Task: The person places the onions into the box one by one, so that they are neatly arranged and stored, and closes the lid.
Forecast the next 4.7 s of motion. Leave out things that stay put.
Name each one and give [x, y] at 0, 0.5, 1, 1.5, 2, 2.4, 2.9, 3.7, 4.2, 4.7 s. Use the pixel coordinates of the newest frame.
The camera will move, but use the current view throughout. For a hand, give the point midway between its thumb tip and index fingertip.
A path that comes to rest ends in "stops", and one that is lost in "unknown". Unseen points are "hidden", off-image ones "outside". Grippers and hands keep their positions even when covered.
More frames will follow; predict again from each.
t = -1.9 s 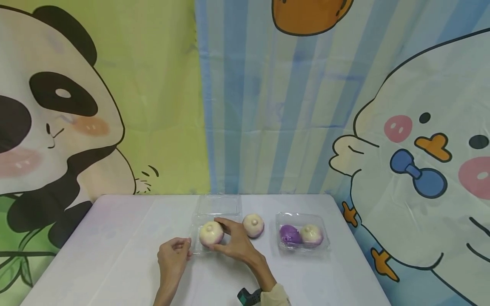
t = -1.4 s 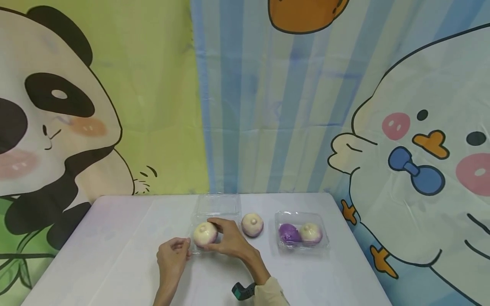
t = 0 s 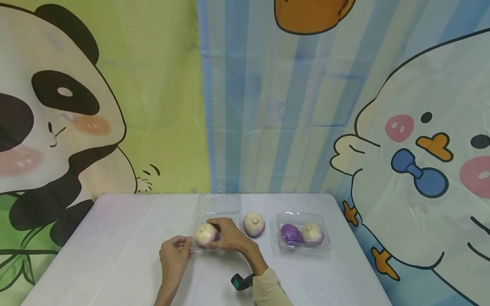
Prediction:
right hand: [202, 236] [204, 236] [205, 234] [208, 232] [215, 228] [227, 222] [241, 217] [251, 222] stops

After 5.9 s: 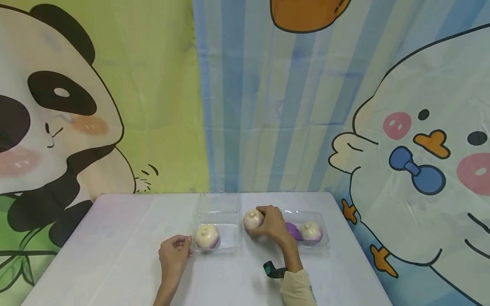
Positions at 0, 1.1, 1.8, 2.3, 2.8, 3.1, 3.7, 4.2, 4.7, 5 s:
white and purple onion: [253, 221] [255, 221] [255, 222] [255, 222] [253, 223] [252, 223] [248, 223] [244, 224] [241, 225] [239, 225]
right hand: [251, 221] [252, 221] [252, 223] [251, 223] [250, 224] [249, 224] [245, 224] [240, 226] [236, 228] [235, 229]

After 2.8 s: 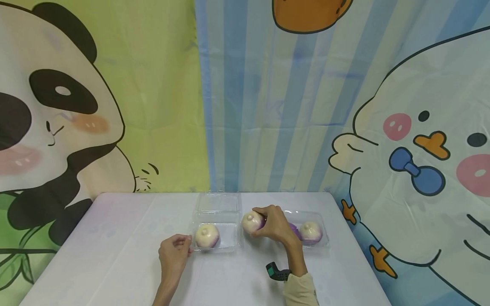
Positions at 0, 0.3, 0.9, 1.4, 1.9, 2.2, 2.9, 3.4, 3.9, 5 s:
white and purple onion: [253, 223] [252, 222] [249, 223] [245, 223] [241, 225] [239, 225] [234, 227] [231, 230] [229, 233] [229, 236]
right hand: [250, 224] [249, 224] [245, 224] [240, 225] [236, 228] [235, 228] [229, 232] [226, 236] stops

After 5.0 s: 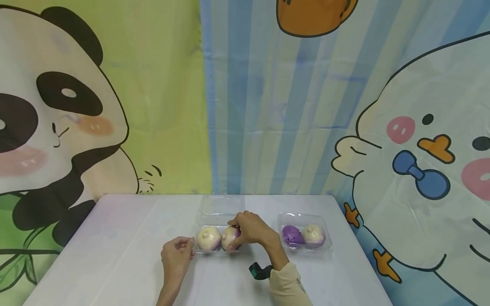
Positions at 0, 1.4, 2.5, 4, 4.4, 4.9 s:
right hand: [225, 239] [240, 202] [247, 205] stops

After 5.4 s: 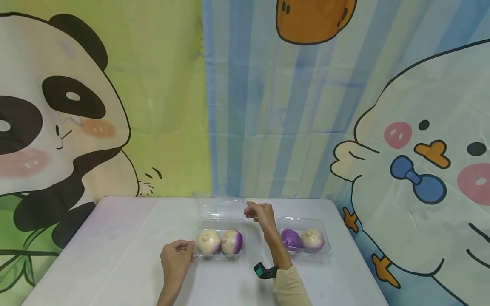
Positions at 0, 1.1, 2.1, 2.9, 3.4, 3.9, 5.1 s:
right hand: [245, 208] [244, 214] [243, 218] [243, 223] [243, 224] [243, 225] [242, 229]

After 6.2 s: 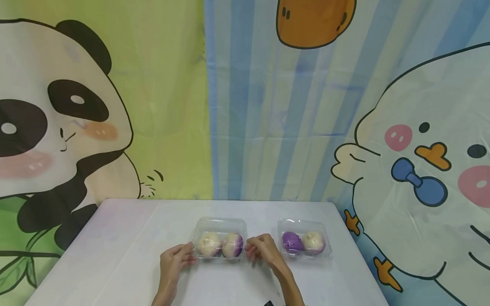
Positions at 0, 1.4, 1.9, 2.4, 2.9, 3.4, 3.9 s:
left hand: [189, 246] [189, 251] [192, 254] [192, 255] [193, 255] [193, 256] [195, 249]
right hand: [245, 247] [242, 260] [242, 260] [242, 262] [242, 261] [242, 259] [242, 253]

